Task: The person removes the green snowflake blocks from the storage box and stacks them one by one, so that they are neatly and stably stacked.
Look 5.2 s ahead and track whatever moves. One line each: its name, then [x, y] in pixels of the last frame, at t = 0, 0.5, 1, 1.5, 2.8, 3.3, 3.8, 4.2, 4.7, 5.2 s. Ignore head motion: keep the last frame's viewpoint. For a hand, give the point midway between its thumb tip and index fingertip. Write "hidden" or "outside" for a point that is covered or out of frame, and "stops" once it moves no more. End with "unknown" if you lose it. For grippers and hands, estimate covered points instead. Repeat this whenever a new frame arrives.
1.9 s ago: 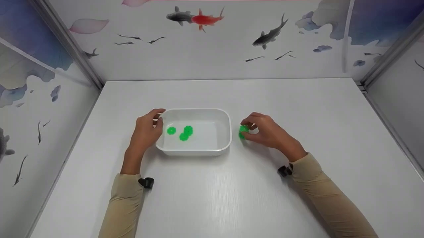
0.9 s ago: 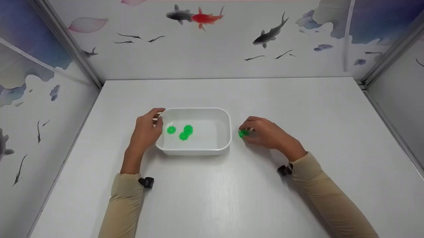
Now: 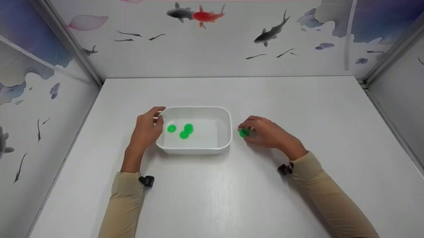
right hand: [245, 135] [245, 134] [243, 133] [236, 118] [200, 124] [193, 129] [192, 131] stops

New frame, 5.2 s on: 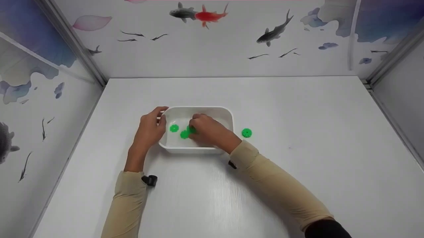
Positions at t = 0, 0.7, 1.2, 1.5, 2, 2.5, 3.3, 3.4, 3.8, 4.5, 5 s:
green snowflake block: [191, 131] [196, 129] [201, 126] [206, 126] [218, 124] [232, 122] [252, 121] [253, 121] [250, 125] [247, 132] [247, 132]
right hand: [194, 134] [197, 132] [203, 129] [209, 130] [220, 127] [234, 125] [253, 123] [254, 123] [251, 128] [249, 135] [248, 135]

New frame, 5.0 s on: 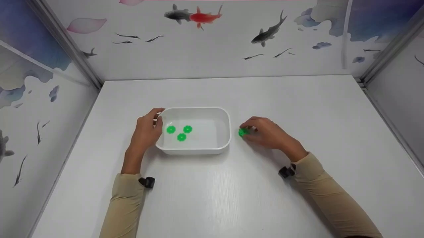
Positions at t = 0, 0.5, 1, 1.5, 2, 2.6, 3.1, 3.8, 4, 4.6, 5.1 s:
right hand: [245, 134] [245, 134] [245, 133] [244, 133] [241, 122] [224, 119] [206, 123] [195, 125] [193, 127] [189, 131] [190, 133]

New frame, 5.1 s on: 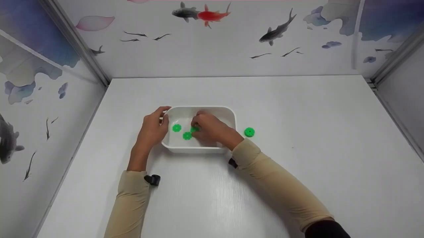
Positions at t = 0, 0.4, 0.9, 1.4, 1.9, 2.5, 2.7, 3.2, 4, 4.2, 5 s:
green snowflake block: [194, 129] [195, 129] [195, 130] [197, 128] [198, 126] [206, 123] [211, 124] [224, 124] [243, 125] [248, 125] [251, 130]
right hand: [195, 132] [196, 132] [199, 132] [199, 131] [200, 127] [209, 127] [213, 127] [225, 128] [244, 128] [248, 129] [252, 133]

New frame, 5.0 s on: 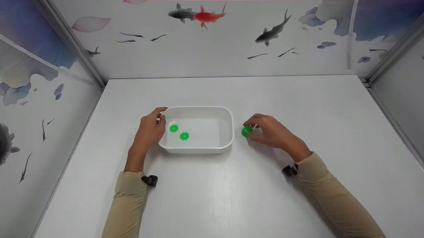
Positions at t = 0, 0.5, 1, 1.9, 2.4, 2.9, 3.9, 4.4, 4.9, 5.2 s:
right hand: [249, 132] [248, 134] [249, 134] [247, 134] [245, 130] [239, 119] [202, 128] [194, 134] [190, 138] [188, 139]

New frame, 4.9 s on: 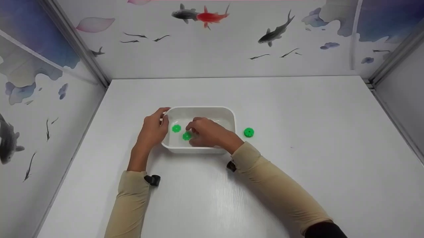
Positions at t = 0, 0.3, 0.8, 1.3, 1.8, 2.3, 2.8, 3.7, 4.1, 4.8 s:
green snowflake block: [187, 136] [187, 136] [187, 136] [190, 136] [191, 137] [192, 137] [192, 135] [193, 136] [193, 135] [196, 133]

